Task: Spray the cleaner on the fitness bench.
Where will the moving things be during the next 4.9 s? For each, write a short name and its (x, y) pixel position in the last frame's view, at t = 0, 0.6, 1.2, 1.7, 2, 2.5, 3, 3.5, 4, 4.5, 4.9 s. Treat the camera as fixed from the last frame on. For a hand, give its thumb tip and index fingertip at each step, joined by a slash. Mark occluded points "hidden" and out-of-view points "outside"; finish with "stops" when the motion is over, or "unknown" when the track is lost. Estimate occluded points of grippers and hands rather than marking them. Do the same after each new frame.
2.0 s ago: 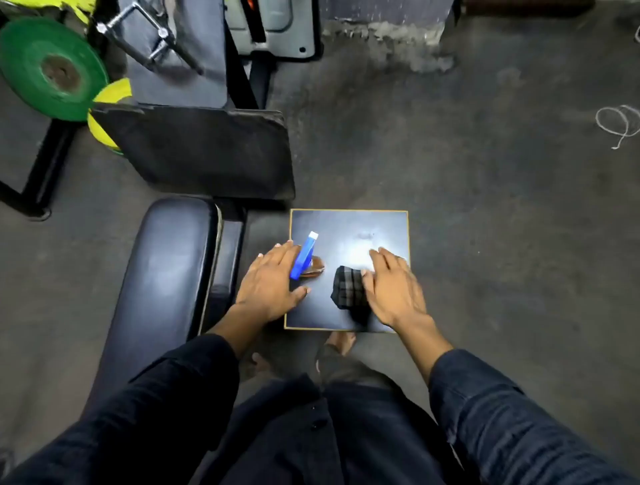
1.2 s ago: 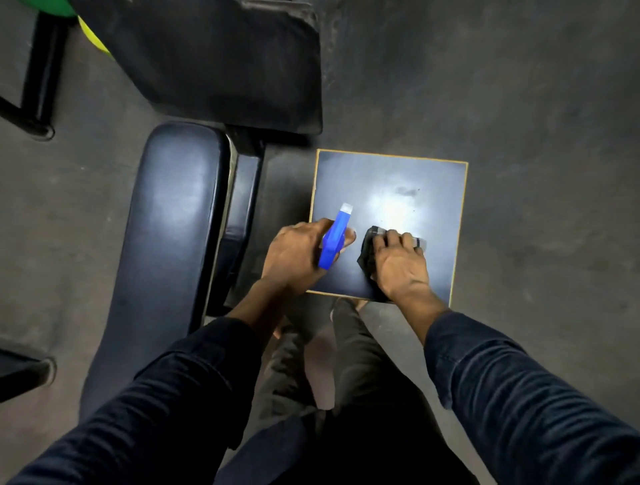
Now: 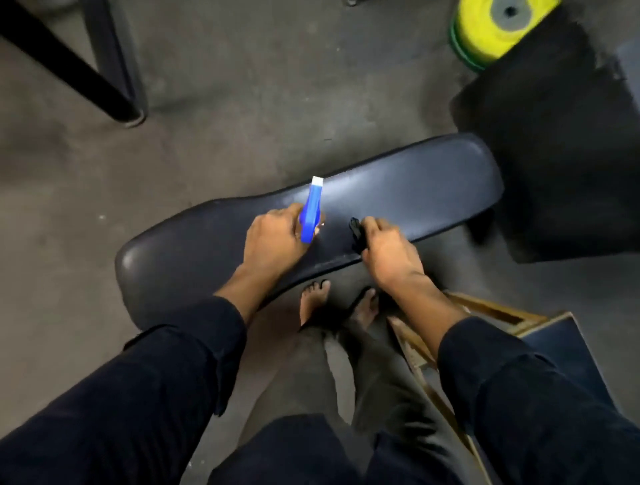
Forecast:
spray bottle with blue trigger head: (312, 218) (272, 213) (328, 162) (392, 164) (436, 174) (439, 198) (425, 237) (393, 253) (367, 259) (342, 241) (289, 200)
folded checkered cloth: (358, 234) (317, 237) (318, 242) (318, 242) (318, 242) (318, 242) (318, 242) (318, 242) (318, 242) (318, 242) (285, 241)
left hand: (322, 219)/(307, 222) (284, 215)/(275, 217) (342, 164)/(322, 171) (381, 177)/(376, 163) (369, 189)/(355, 161) (384, 201)/(379, 175) (382, 211)/(374, 179) (356, 222)/(340, 186) (326, 233)/(301, 199) (314, 240)/(299, 224) (282, 233)/(273, 234)
right hand: (371, 251)/(370, 233) (309, 251)/(307, 236) (331, 203)/(339, 169) (383, 182)/(396, 166) (411, 185)/(436, 181) (418, 192)/(447, 159) (414, 210)/(425, 222) (368, 238)/(382, 234) (341, 247)/(354, 240) (318, 239)/(329, 225) (277, 211)/(281, 183)

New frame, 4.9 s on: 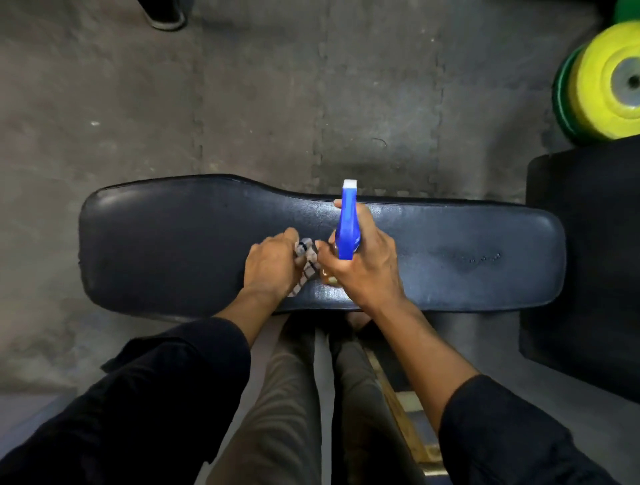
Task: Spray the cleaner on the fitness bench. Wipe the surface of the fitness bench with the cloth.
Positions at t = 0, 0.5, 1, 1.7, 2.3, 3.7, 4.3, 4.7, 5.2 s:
folded checkered cloth: (304, 264) (283, 280) (353, 321) (475, 282) (478, 253) (510, 232) (521, 264) (543, 238) (520, 237)
left hand: (304, 253)/(293, 252) (280, 266)/(271, 256) (362, 307)/(363, 301) (475, 273)/(491, 245) (462, 229)/(471, 203) (460, 227)/(468, 201) (520, 223)/(532, 204) (518, 223)/(530, 205) (499, 230)/(509, 206)
right hand: (318, 245)/(336, 208) (318, 258)/(334, 229) (391, 293)/(410, 263) (475, 285)/(483, 272) (452, 270)/(464, 243) (487, 245)/(505, 221) (503, 280)/(519, 255) (518, 251)/(541, 227) (497, 252)/(513, 228)

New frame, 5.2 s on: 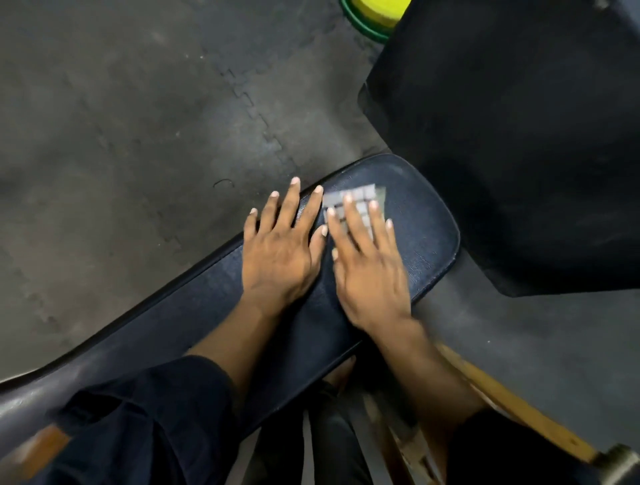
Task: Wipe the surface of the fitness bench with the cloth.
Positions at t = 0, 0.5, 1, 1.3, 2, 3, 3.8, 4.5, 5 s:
folded checkered cloth: (355, 212) (314, 229) (290, 253) (306, 276) (218, 329) (175, 381) (189, 401) (181, 317) (185, 336)
left hand: (322, 225)/(313, 188) (284, 285)/(268, 242) (271, 307)/(247, 265) (258, 338)/(227, 298) (237, 399)/(206, 362) outside/(103, 459) (100, 460)/(55, 442) (103, 457)/(58, 445) (101, 460)/(47, 445)
right hand: (340, 252)/(338, 209) (305, 267)/(297, 226) (286, 293)/(272, 252) (305, 315)/(287, 273) (232, 372)/(203, 331) (180, 413)/(158, 372) (201, 445)/(175, 403) (180, 351)/(171, 306) (189, 371)/(177, 326)

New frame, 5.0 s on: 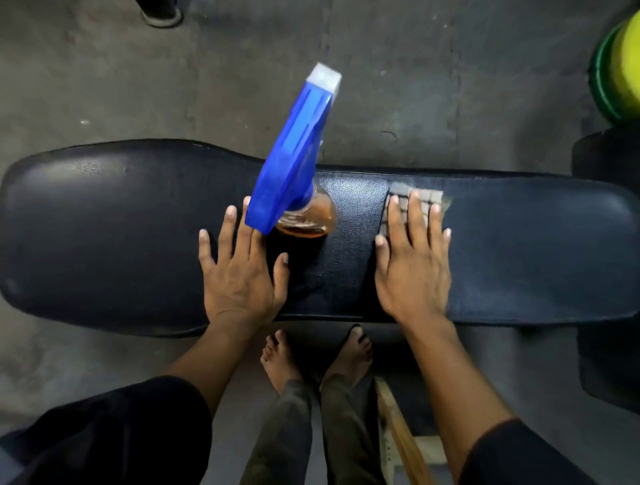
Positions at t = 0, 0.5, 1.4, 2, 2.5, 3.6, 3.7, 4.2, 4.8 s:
spray bottle with blue trigger head: (300, 185) (300, 185) (300, 185) (300, 185) (297, 201) (84, 350) (70, 355) (64, 360) (164, 333)
folded checkered cloth: (413, 210) (366, 267) (347, 272) (339, 259) stops
left hand: (278, 253)/(251, 214) (279, 253)/(252, 209) (279, 257)/(253, 212) (280, 257)/(255, 212) (265, 248)/(242, 189) (95, 261)/(21, 212) (89, 263)/(2, 214) (75, 267)/outside (143, 273)/(108, 215)
right hand: (384, 239)/(399, 200) (331, 296)/(358, 258) (329, 310)/(341, 256) (337, 267)/(378, 202) (251, 198)/(318, 128) (27, 328)/(73, 317) (12, 337)/(55, 329) outside/(40, 326) (115, 316)/(143, 268)

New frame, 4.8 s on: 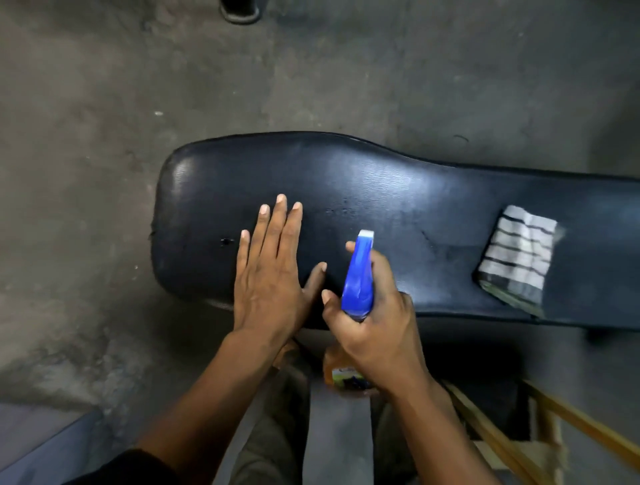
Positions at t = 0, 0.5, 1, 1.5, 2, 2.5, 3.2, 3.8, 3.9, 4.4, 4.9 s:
spray bottle with blue trigger head: (355, 322) (514, 303) outside outside outside outside stops
folded checkered cloth: (519, 259) (519, 259) (537, 237) (534, 257) (514, 246) (509, 241) (467, 201) (460, 191) (453, 205) (438, 183) (400, 172)
left hand: (319, 262)/(291, 203) (505, 264)/(479, 199) (551, 260)/(542, 204) (552, 251)/(551, 230) (508, 244)/(519, 194) (497, 258)/(506, 185) (414, 225)/(418, 184) (408, 225)/(413, 183) (407, 225)/(412, 182) (395, 228)/(407, 189) (292, 216)/(301, 174)
right hand: (327, 302)/(347, 257) (544, 280)/(594, 225) outside outside outside (558, 336)/(590, 353) (451, 225)/(462, 184) (450, 205)/(465, 169) (439, 220)/(456, 183) (424, 195)/(442, 159) (384, 183)/(405, 151)

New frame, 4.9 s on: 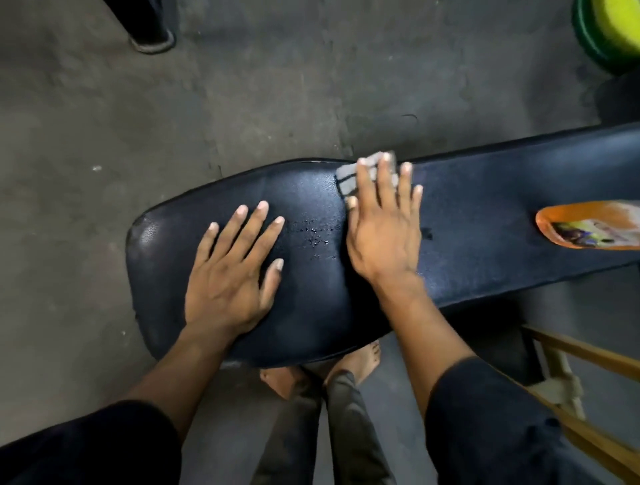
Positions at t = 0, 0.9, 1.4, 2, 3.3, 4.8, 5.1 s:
folded checkered cloth: (368, 184) (340, 242) (329, 278) (326, 296) (239, 233) (247, 210) (183, 218)
left hand: (275, 258)/(272, 214) (266, 264)/(271, 213) (259, 268)/(269, 215) (252, 271)/(267, 224) (162, 271)/(152, 231) (172, 271)/(151, 230) (168, 272)/(152, 232)
right hand: (356, 201)/(367, 163) (332, 262)/(342, 221) (317, 299)/(335, 259) (311, 315)/(332, 278) (224, 248)/(242, 211) (248, 232)/(250, 189) (183, 239)/(182, 198)

